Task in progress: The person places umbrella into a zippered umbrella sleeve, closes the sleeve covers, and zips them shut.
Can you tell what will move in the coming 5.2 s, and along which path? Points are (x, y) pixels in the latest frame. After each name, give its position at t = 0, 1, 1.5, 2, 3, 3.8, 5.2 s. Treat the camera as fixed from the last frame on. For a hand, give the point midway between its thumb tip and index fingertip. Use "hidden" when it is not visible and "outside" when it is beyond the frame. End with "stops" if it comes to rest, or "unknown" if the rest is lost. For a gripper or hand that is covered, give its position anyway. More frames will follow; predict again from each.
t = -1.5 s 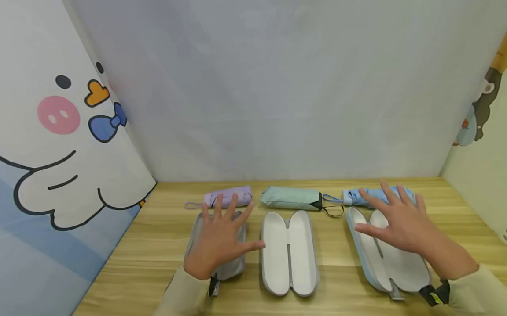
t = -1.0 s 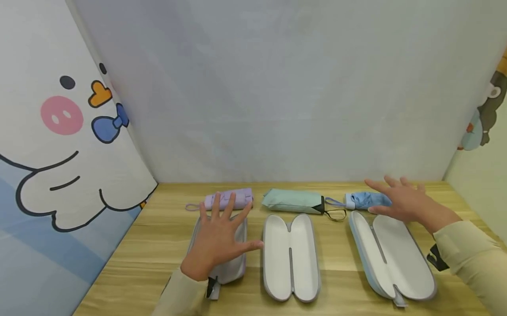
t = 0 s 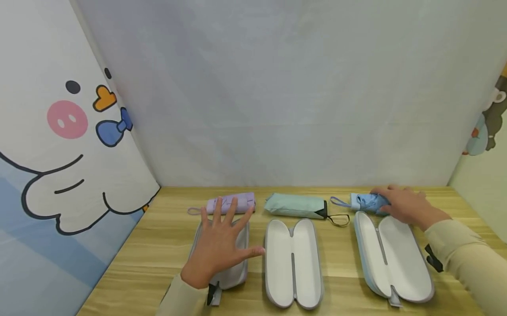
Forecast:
light blue folded umbrella: (383, 203) (407, 228) (406, 251) (406, 258) (405, 257) (393, 292) (396, 306)
light blue zippered umbrella case: (394, 258) (394, 258) (394, 258) (396, 259) (396, 258) (384, 283) (396, 299)
right hand: (365, 198) (385, 205) (389, 226) (384, 230) (375, 225) (395, 276) (390, 259)

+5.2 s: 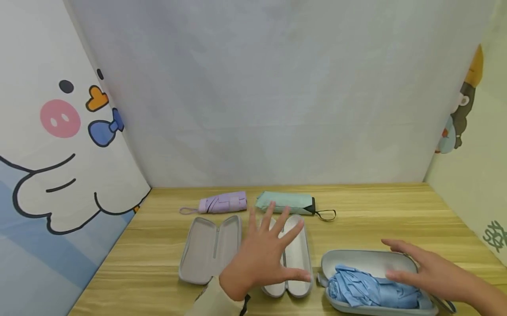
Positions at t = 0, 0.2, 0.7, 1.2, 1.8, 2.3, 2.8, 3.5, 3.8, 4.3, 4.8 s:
light blue zippered umbrella case: (378, 282) (378, 282) (380, 289) (381, 287) hidden hidden (380, 289) (380, 291) stops
right hand: (373, 248) (381, 250) (387, 253) (415, 282) (420, 294) (400, 277) (384, 276) (388, 276) (388, 281) stops

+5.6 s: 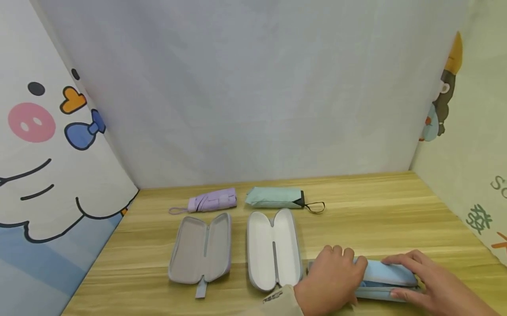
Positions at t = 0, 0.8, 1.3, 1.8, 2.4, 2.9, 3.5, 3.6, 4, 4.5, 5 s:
light blue zippered umbrella case: (368, 280) (365, 276) (358, 259) (330, 229) (306, 212) (291, 215) (287, 219) (288, 222) (288, 220) (287, 213) (287, 212)
left hand: (348, 276) (351, 273) (318, 249) (315, 241) (296, 205) (285, 210) (286, 213) (286, 214) (285, 216) (289, 212) (296, 214)
right hand: (375, 271) (363, 273) (360, 252) (327, 227) (323, 210) (321, 213) (310, 223) (311, 223) (318, 221) (323, 217) (330, 213)

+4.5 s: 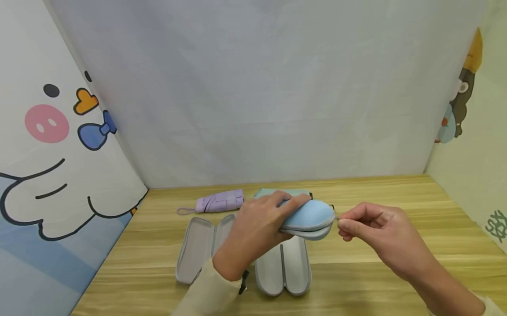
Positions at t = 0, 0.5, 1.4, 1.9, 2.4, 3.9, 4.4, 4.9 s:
light blue zippered umbrella case: (295, 216) (296, 215) (289, 211) (295, 210) (293, 200) (298, 207) (299, 209) (303, 219)
left hand: (298, 215) (305, 217) (301, 210) (289, 212) (282, 203) (293, 209) (298, 212) (295, 224)
right hand: (332, 221) (340, 217) (320, 214) (319, 209) (339, 201) (306, 213) (311, 206) (308, 212)

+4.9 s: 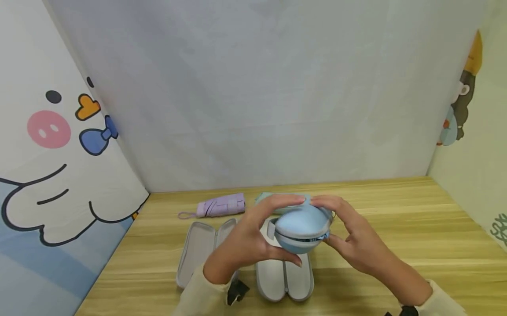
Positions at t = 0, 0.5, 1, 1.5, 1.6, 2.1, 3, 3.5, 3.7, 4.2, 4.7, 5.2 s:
light blue zippered umbrella case: (303, 224) (295, 219) (289, 214) (287, 214) (288, 215) (289, 216) (286, 216) (269, 207) (265, 205) (270, 203) (302, 221) (308, 225)
left hand: (295, 228) (296, 224) (290, 216) (288, 220) (289, 220) (290, 221) (287, 216) (289, 211) (290, 208) (295, 206) (290, 226) (293, 230)

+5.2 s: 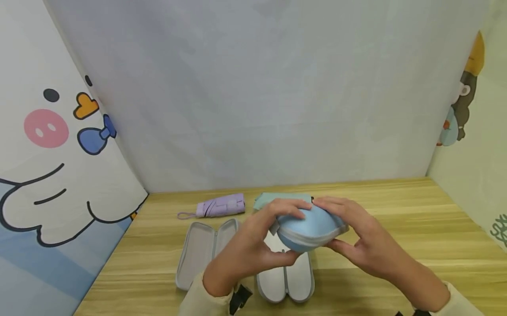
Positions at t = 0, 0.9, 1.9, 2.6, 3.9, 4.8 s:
light blue zippered umbrella case: (311, 226) (389, 209) (402, 224) stops
left hand: (295, 230) (261, 211) unknown
right hand: (313, 219) (375, 208) (347, 205) (298, 192) (276, 200) (289, 204)

